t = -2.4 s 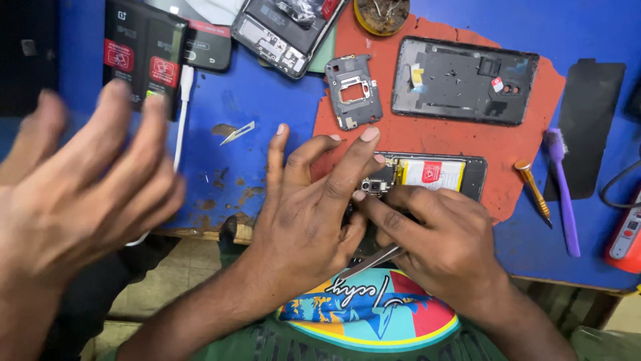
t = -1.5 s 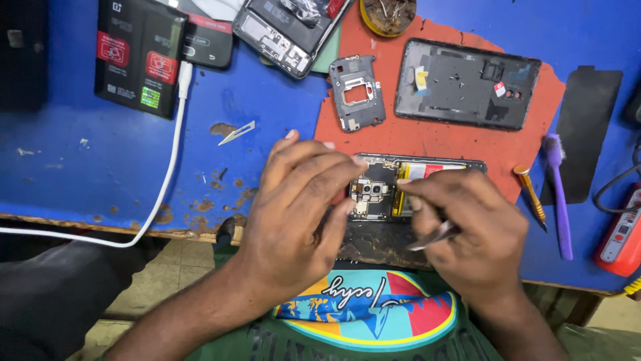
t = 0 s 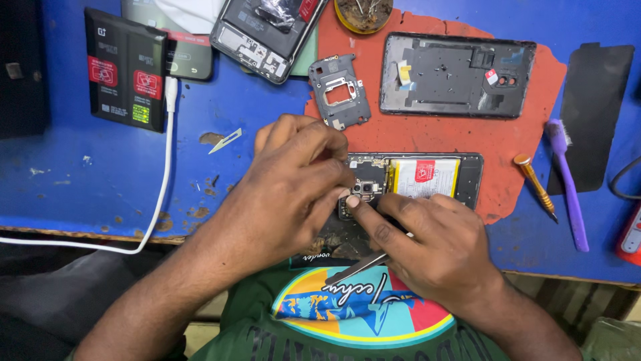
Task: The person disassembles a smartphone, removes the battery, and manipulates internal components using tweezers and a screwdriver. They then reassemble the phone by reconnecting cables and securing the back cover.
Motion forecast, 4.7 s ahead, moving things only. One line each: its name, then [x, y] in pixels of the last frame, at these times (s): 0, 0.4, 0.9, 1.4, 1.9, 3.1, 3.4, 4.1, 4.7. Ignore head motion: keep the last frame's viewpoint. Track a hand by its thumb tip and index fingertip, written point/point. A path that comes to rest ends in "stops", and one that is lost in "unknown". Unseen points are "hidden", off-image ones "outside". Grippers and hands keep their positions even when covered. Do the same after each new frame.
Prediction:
opened smartphone with white and yellow battery: [411, 180] [409, 178] [401, 177] [398, 177] [397, 178] [396, 183] [402, 174] stops
metal tweezers: [363, 266] [360, 257] [353, 255] [360, 255] [356, 259] [428, 252] [395, 250] [389, 240] [397, 243]
left hand: [337, 196]/[345, 183] [334, 199]/[342, 183] [329, 202]/[339, 185] [328, 200]/[338, 182] [328, 201]/[337, 187] [313, 196]/[328, 175] [319, 214]/[333, 186] [318, 218]/[336, 187] [326, 210]/[338, 183]
right hand: [388, 234]/[353, 201] [388, 232]/[356, 195] [380, 226]/[358, 197] [391, 216]/[354, 188] [379, 219]/[353, 195] [416, 204]/[413, 176] [395, 212]/[378, 179] [398, 208]/[374, 173] [393, 209]/[382, 176]

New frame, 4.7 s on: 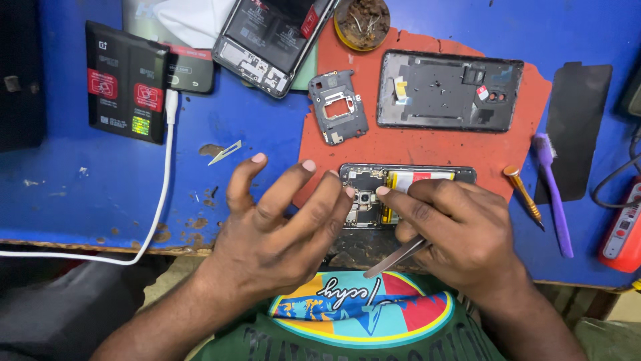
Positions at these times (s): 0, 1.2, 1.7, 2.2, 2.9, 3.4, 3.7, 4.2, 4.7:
opened smartphone with white and yellow battery: [407, 187] [398, 201] [406, 198] [410, 196] [411, 193] stops
metal tweezers: [400, 256] [421, 249] [425, 271] [384, 268] [385, 250] [385, 235] [396, 241] [380, 230] [376, 275]
left hand: [330, 223]/[341, 197] [328, 241]/[336, 213] [345, 236]/[347, 200] [359, 232]/[367, 197] [363, 233]/[371, 195] [361, 230]/[365, 191] [359, 234]/[363, 192] [359, 231]/[366, 190] [360, 228]/[365, 188]
right hand: [394, 222]/[385, 190] [416, 223]/[395, 182] [417, 234]/[410, 210] [397, 241]/[382, 209] [402, 235]/[387, 195] [402, 230]/[389, 192] [410, 232]/[393, 184] [404, 224]/[389, 182] [398, 255]/[383, 219]

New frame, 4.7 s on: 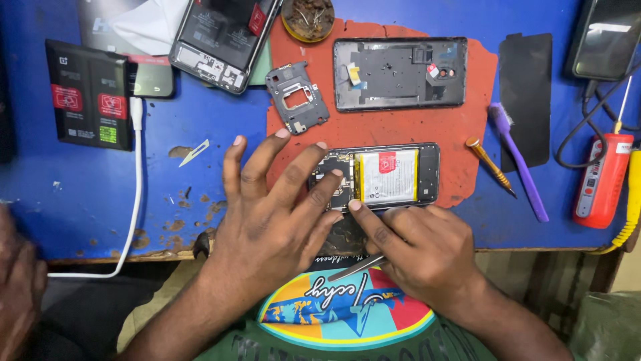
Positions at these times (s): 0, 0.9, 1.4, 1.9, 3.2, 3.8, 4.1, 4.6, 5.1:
opened smartphone with white and yellow battery: [374, 178] [376, 180] [369, 181] [377, 184] [362, 152] [361, 149] stops
metal tweezers: [361, 266] [409, 246] [463, 174] [486, 148] stops
small orange screwdriver: [490, 166] [490, 166] [466, 146] [511, 134] stops
left hand: [334, 217]/[333, 177] [335, 224]/[336, 177] [343, 226]/[336, 158] [335, 223]/[333, 158] [383, 140]/[363, 105] [383, 135]/[364, 102] stops
right hand: [376, 241]/[354, 205] [403, 218]/[389, 189] [453, 177]/[467, 152] [396, 216]/[416, 178] [390, 177]/[416, 133] [388, 168]/[415, 127] stops

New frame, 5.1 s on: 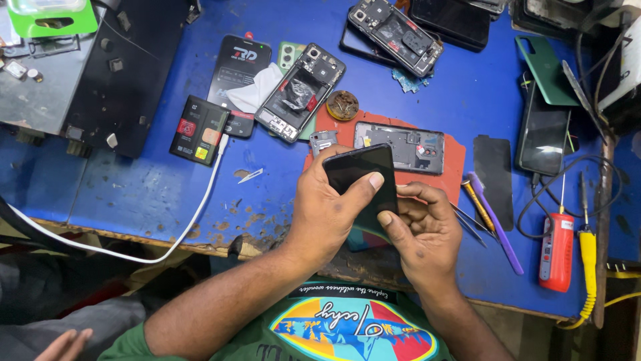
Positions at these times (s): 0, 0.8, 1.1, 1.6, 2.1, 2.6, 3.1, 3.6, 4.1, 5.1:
opened smartphone with white and yellow battery: [365, 197] [363, 198] [362, 192] [381, 198] [409, 197] [408, 251] [402, 220] [353, 238] [346, 234] [343, 229]
left hand: [377, 178]/[369, 163] [376, 179]/[368, 166] [370, 172]/[362, 152] [355, 152]/[385, 159] [375, 244]/[358, 175] [407, 218]/[392, 154] [371, 254]/[360, 188] [355, 226]/[347, 205] [355, 226]/[345, 204] [352, 218]/[342, 195]
right hand: [385, 218]/[402, 190] [384, 219]/[400, 191] [384, 231]/[390, 192] [387, 246]/[388, 204] [426, 237]/[416, 194] [424, 280]/[402, 246] [401, 247]/[412, 211] [386, 233]/[392, 217] [377, 231]/[383, 219] [379, 236]/[382, 226]

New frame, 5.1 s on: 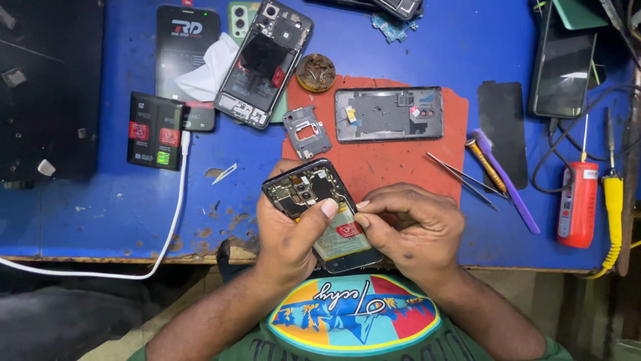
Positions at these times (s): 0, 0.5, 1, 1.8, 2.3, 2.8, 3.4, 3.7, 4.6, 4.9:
opened smartphone with white and yellow battery: [322, 216] [323, 214] [327, 213] [365, 199] [357, 197] [344, 190] [342, 194] [338, 194] [353, 190] [352, 190]
red rotary tool with thin metal shaft: [578, 205] [578, 205] [578, 205] [578, 205] [585, 196] [625, 254] [473, 253] [456, 241] [446, 249] [447, 248]
left hand: [330, 203]/[318, 178] [330, 200]/[317, 175] [329, 189]/[322, 165] [360, 204]/[386, 160] [340, 204]/[348, 168] [330, 227]/[335, 174] [332, 230]/[327, 174] [329, 230]/[331, 173] [344, 229]/[333, 173] [343, 229]/[332, 173]
right hand: [364, 216]/[366, 206] [363, 215]/[364, 204] [415, 182]/[402, 165] [522, 188]/[531, 177] [560, 190]/[613, 167] [549, 233]/[595, 199] [440, 265]/[458, 223] [443, 252]/[447, 214] [436, 252]/[444, 221] [436, 251]/[445, 219]

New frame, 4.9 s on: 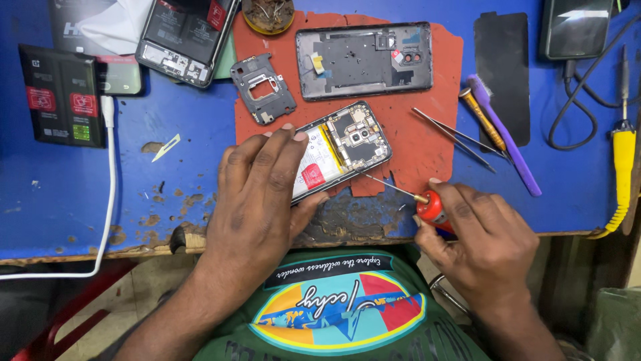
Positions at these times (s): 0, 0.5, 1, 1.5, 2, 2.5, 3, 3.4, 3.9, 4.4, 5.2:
opened smartphone with white and yellow battery: [327, 154] [327, 154] [327, 154] [321, 158] [315, 159] stops
red rotary tool with thin metal shaft: [437, 212] [434, 212] [431, 211] [445, 202] [437, 195] [435, 195] [434, 193] stops
right hand: [425, 216]/[436, 181] [421, 219]/[434, 183] [414, 224]/[431, 184] [439, 211]/[441, 174] [433, 206]/[434, 170] [433, 206]/[433, 168] [432, 206]/[433, 168] stops

